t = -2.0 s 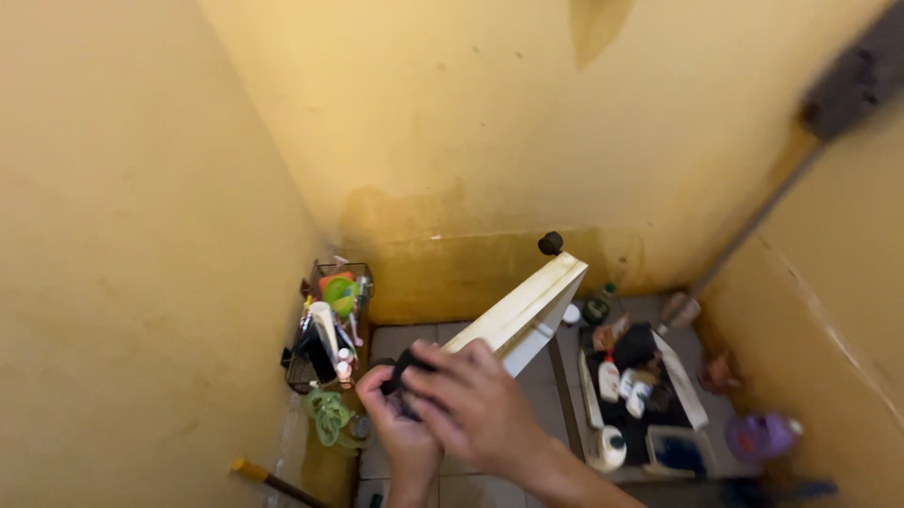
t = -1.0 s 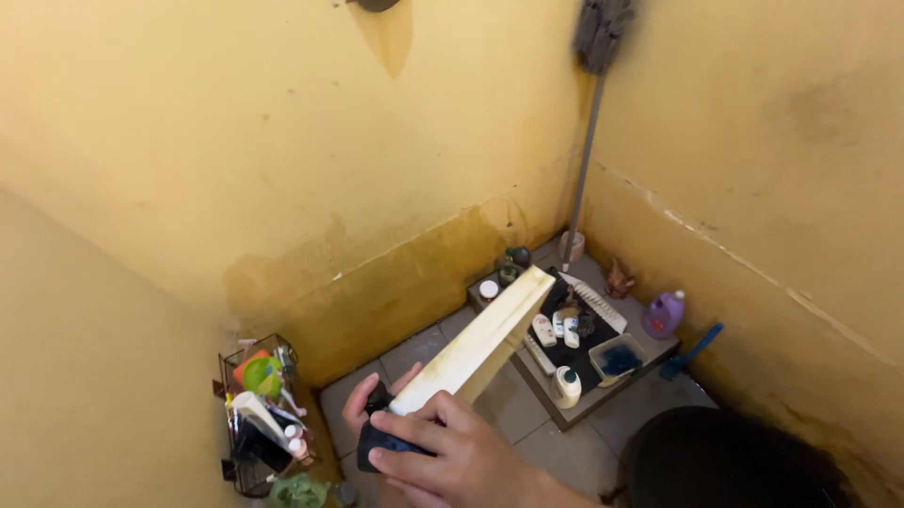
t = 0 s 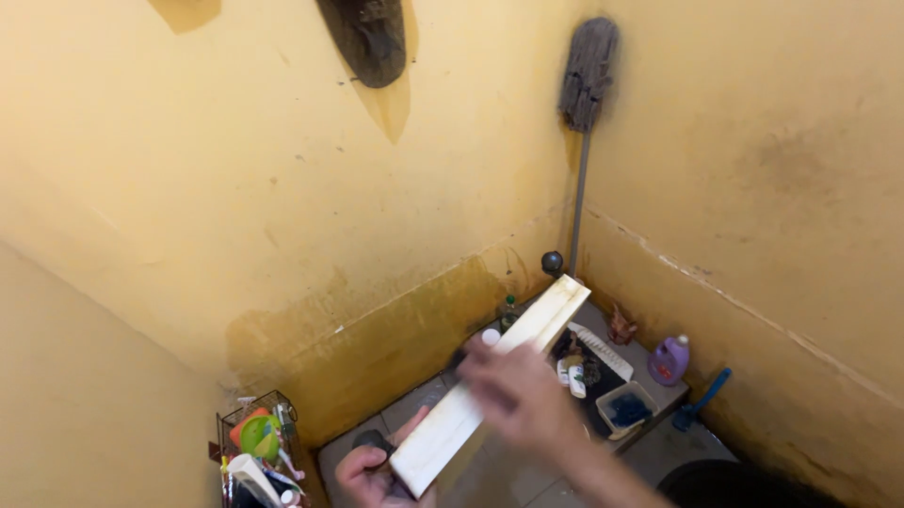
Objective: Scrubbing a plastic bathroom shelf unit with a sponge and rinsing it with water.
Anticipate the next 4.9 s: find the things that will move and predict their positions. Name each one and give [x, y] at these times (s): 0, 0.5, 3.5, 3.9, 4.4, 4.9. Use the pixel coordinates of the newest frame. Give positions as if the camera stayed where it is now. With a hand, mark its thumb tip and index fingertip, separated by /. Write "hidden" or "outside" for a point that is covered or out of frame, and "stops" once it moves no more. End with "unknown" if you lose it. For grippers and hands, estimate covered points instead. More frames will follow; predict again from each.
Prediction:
white perforated plastic shelf tray with wheels: [480, 384] [479, 371] [463, 388] [485, 367] [489, 364] [483, 406]
dark hand scrubber: [466, 361] [443, 383] [550, 297] [475, 343] [463, 366] [582, 311]
left hand: [418, 442]/[379, 448] [438, 428]/[391, 420] [382, 459]/[366, 444] [464, 407]/[415, 386] [445, 422]/[390, 407] [409, 468]/[373, 443]
right hand: [478, 401]/[469, 371] [456, 414]/[449, 389] [539, 310]/[545, 287] [472, 365]/[474, 338] [478, 393]/[474, 368] [591, 302]/[576, 299]

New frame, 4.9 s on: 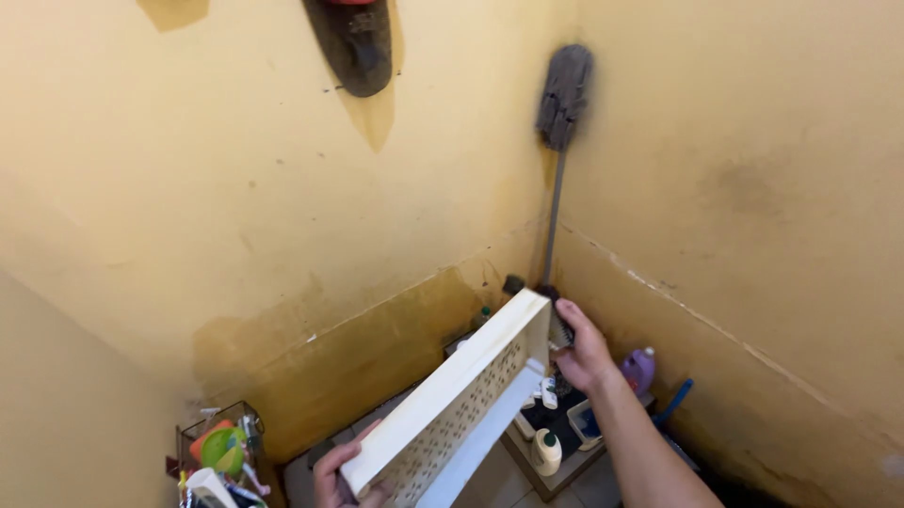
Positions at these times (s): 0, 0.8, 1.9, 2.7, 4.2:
white perforated plastic shelf tray with wheels: [459, 406] [466, 410] [429, 377] [400, 388] [514, 365]
dark hand scrubber: [557, 310] [466, 341] [417, 376] [465, 308] [511, 405]
left hand: [384, 471]/[348, 447] [454, 371]/[435, 351] [392, 405]/[372, 402] [390, 401]/[363, 402] [511, 396]/[494, 348]
right hand: [565, 302]/[551, 299] [466, 376]/[461, 328] [413, 400]/[420, 366] [448, 324]/[463, 298] [494, 417]/[511, 380]

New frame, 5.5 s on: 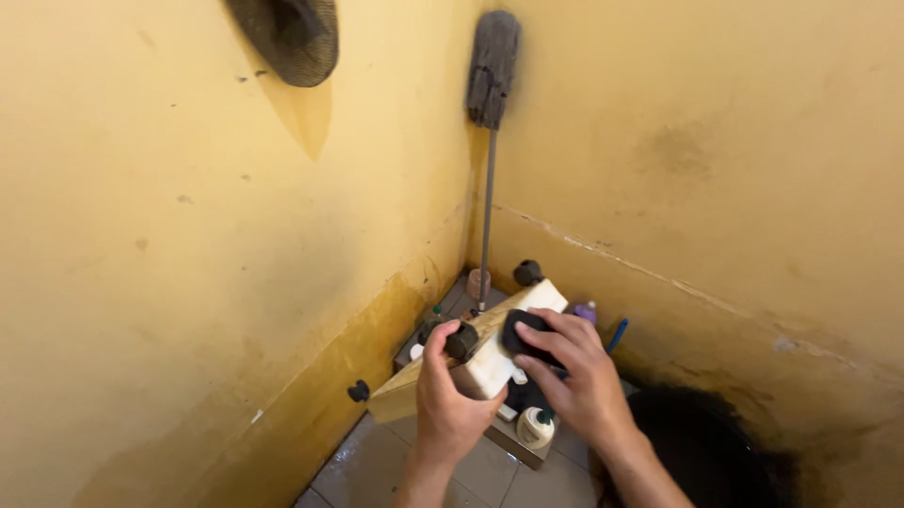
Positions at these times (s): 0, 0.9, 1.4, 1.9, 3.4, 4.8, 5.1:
white perforated plastic shelf tray with wheels: [473, 353] [480, 341] [492, 359] [492, 357] [535, 354] [515, 326] [522, 329]
dark hand scrubber: [530, 339] [573, 299] [553, 298] [512, 342] [460, 362] [479, 334] [469, 335]
left hand: [502, 373]/[452, 323] [490, 380]/[439, 337] [488, 390]/[429, 348] [469, 391]/[412, 362] [450, 391]/[436, 367] [458, 375]/[425, 359] [435, 381]/[410, 369]
right hand: [519, 375]/[516, 340] [554, 314]/[568, 284] [536, 323]/[547, 291] [507, 371]/[514, 335] [484, 393]/[464, 343] [479, 354]/[486, 314] [476, 363]/[474, 321]

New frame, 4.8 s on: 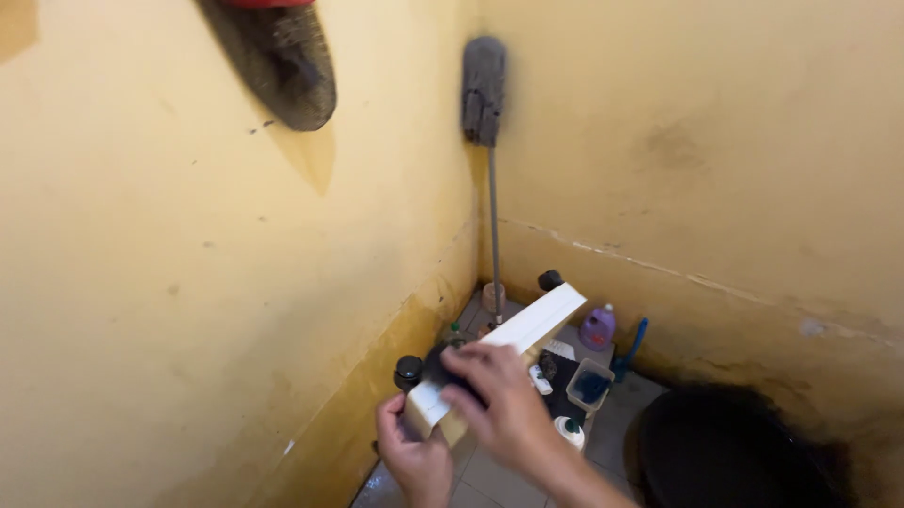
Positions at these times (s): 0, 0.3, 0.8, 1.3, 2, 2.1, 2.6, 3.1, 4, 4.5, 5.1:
white perforated plastic shelf tray with wheels: [494, 356] [501, 359] [483, 383] [510, 350] [502, 363] [507, 361] [493, 394] [485, 376] [460, 405] [494, 421] [473, 380]
dark hand scrubber: [449, 373] [437, 376] [507, 337] [400, 424] [393, 435] [393, 447] [615, 304] [435, 380] [576, 319] [474, 349] [527, 327]
left hand: [441, 412]/[407, 398] [417, 422]/[392, 411] [430, 424]/[398, 415] [415, 424]/[387, 420] [388, 436]/[379, 426] [389, 458]/[377, 448] [415, 429]/[387, 424] [412, 434]/[387, 428] [370, 449]/[313, 453] [486, 391]/[459, 362] [464, 391]/[440, 374]
right hand: [451, 393]/[455, 351] [446, 404]/[440, 361] [502, 352]/[510, 324] [414, 449]/[410, 411] [415, 454]/[406, 419] [406, 467]/[396, 433] [591, 310]/[603, 290] [442, 413]/[440, 375] [568, 342]/[575, 293] [497, 385]/[473, 335] [517, 346]/[521, 315]

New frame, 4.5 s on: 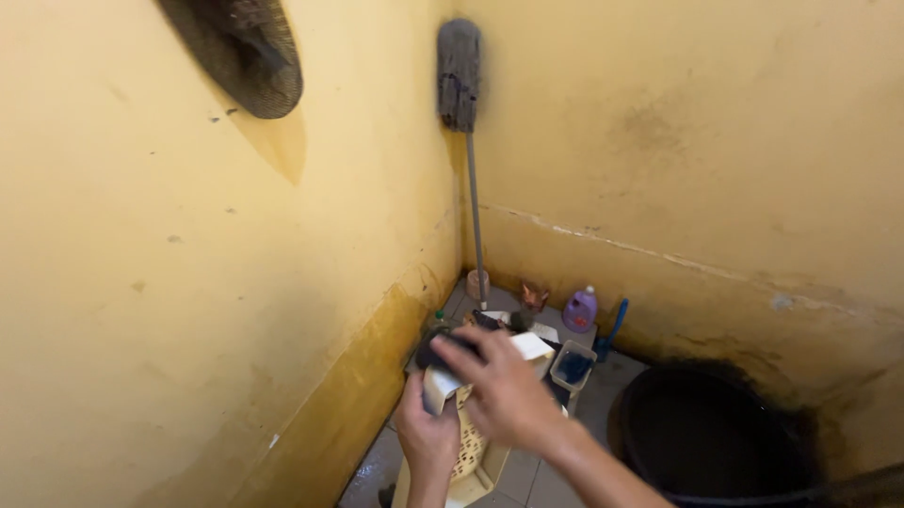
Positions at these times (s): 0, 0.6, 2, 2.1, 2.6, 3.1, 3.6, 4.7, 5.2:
white perforated plastic shelf tray with wheels: [469, 423] [446, 383] [462, 356] [450, 382] [473, 359] [464, 384] [475, 371] [451, 381] [456, 411]
dark hand scrubber: [445, 351] [497, 326] [416, 392] [464, 348] [424, 400] [531, 334] [451, 378] [561, 373] [542, 406]
left hand: [459, 394]/[431, 367] [437, 395]/[413, 381] [413, 398]/[400, 389] [423, 398]/[400, 388] [410, 397]/[407, 392] [443, 401]/[415, 388] [431, 396]/[417, 388] [384, 375]/[379, 367] [386, 364]/[384, 352]
right hand: [470, 386]/[444, 337] [487, 346]/[490, 315] [416, 418]/[409, 380] [460, 371]/[459, 337] [424, 421]/[421, 380] [516, 349]/[524, 318] [453, 403]/[447, 365] [558, 373]/[551, 339] [514, 435]/[512, 374]

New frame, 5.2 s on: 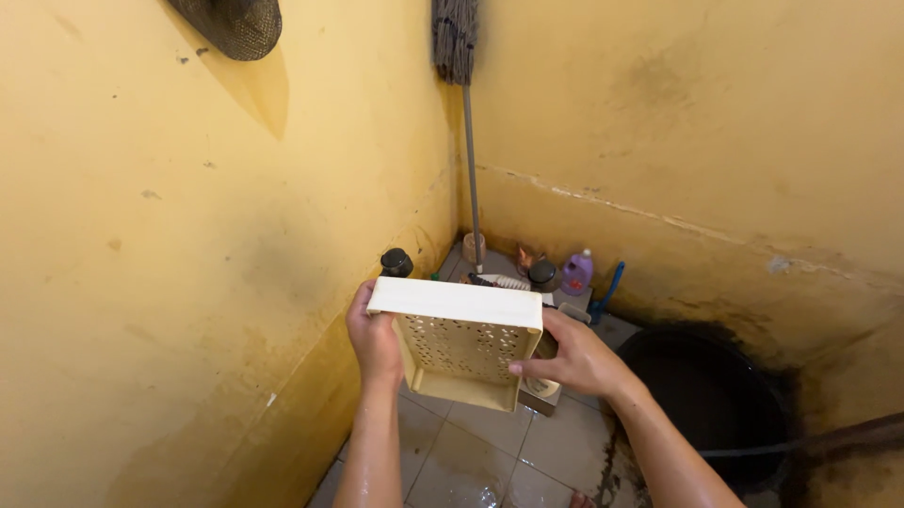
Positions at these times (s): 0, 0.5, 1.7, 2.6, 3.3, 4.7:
white perforated plastic shelf tray with wheels: [459, 343] [460, 333] [451, 308] [475, 300] [483, 322] [503, 266]
dark hand scrubber: [545, 343] [518, 356] [449, 350] [438, 346] [532, 254] [424, 344]
left hand: [392, 294]/[390, 282] [408, 354]/[429, 336] [411, 395]/[424, 344] [437, 386]/[441, 341] [451, 405]/[450, 342] [436, 357]/[449, 321]
right hand: [515, 368]/[517, 311] [498, 380]/[490, 349] [460, 374]/[457, 335] [450, 375]/[443, 336] [527, 269]/[533, 244] [432, 379]/[420, 340]

